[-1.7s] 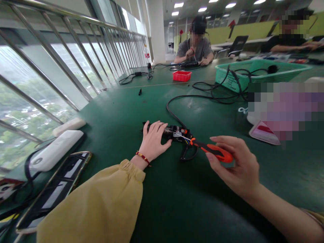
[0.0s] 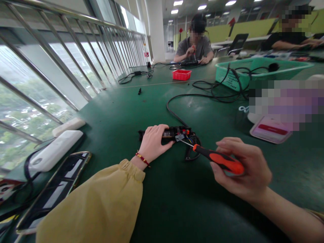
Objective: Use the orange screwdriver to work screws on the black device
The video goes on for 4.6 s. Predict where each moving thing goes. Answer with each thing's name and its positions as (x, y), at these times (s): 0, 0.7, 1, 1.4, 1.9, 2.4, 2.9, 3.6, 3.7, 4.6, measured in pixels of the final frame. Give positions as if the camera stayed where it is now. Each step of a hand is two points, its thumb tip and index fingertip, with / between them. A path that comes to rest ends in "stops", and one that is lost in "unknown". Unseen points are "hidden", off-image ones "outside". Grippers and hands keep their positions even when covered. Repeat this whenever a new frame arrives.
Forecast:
orange and black screwdriver: (212, 156) (212, 159) (215, 161) (220, 153) (220, 149) (216, 142) (216, 146) (216, 143) (214, 144) (213, 138)
left hand: (173, 141)/(169, 131) (173, 141)/(169, 131) (173, 141)/(169, 130) (173, 141)/(169, 130) (173, 140)/(169, 130) (173, 140)/(170, 129) (173, 140)/(170, 129) (173, 140)/(170, 129) (173, 139)/(170, 129) (166, 136)/(169, 126)
right hand: (212, 162)/(219, 145) (209, 163)/(209, 155) (215, 159)/(211, 161) (221, 151)/(218, 155) (219, 150)/(219, 144) (217, 148)/(225, 134) (217, 151)/(224, 138) (216, 150)/(222, 136) (214, 147)/(217, 136) (218, 145)/(226, 129)

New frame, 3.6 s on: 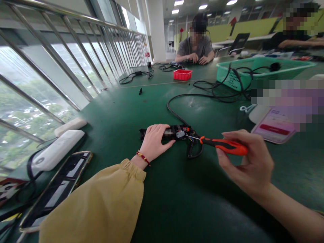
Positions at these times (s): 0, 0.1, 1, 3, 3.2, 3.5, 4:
left hand: (174, 140)/(171, 129) (174, 139)/(171, 129) (167, 136)/(170, 126) unknown
right hand: (217, 150)/(223, 136) (215, 147)/(218, 136) (219, 145)/(227, 129) (214, 148)/(217, 142) (216, 148)/(225, 133) (216, 147)/(222, 134) (218, 149)/(223, 138)

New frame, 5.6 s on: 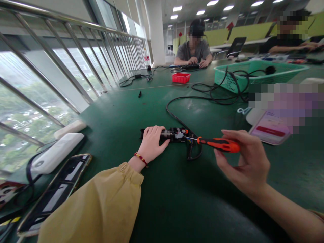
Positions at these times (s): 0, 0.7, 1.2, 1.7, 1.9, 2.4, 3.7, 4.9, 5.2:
left hand: (169, 140)/(166, 132) (169, 140)/(166, 132) (168, 140)/(166, 132) (169, 140)/(167, 128) (169, 140)/(166, 119) (168, 139)/(166, 120) (170, 137)/(167, 121) (167, 135)/(163, 140) (167, 136)/(163, 140)

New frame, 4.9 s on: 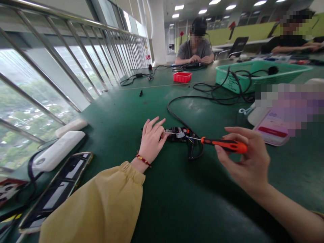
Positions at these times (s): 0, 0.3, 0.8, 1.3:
right hand: (216, 148)/(224, 132) (217, 149)/(225, 133) (216, 150)/(220, 139) (217, 150)/(223, 136)

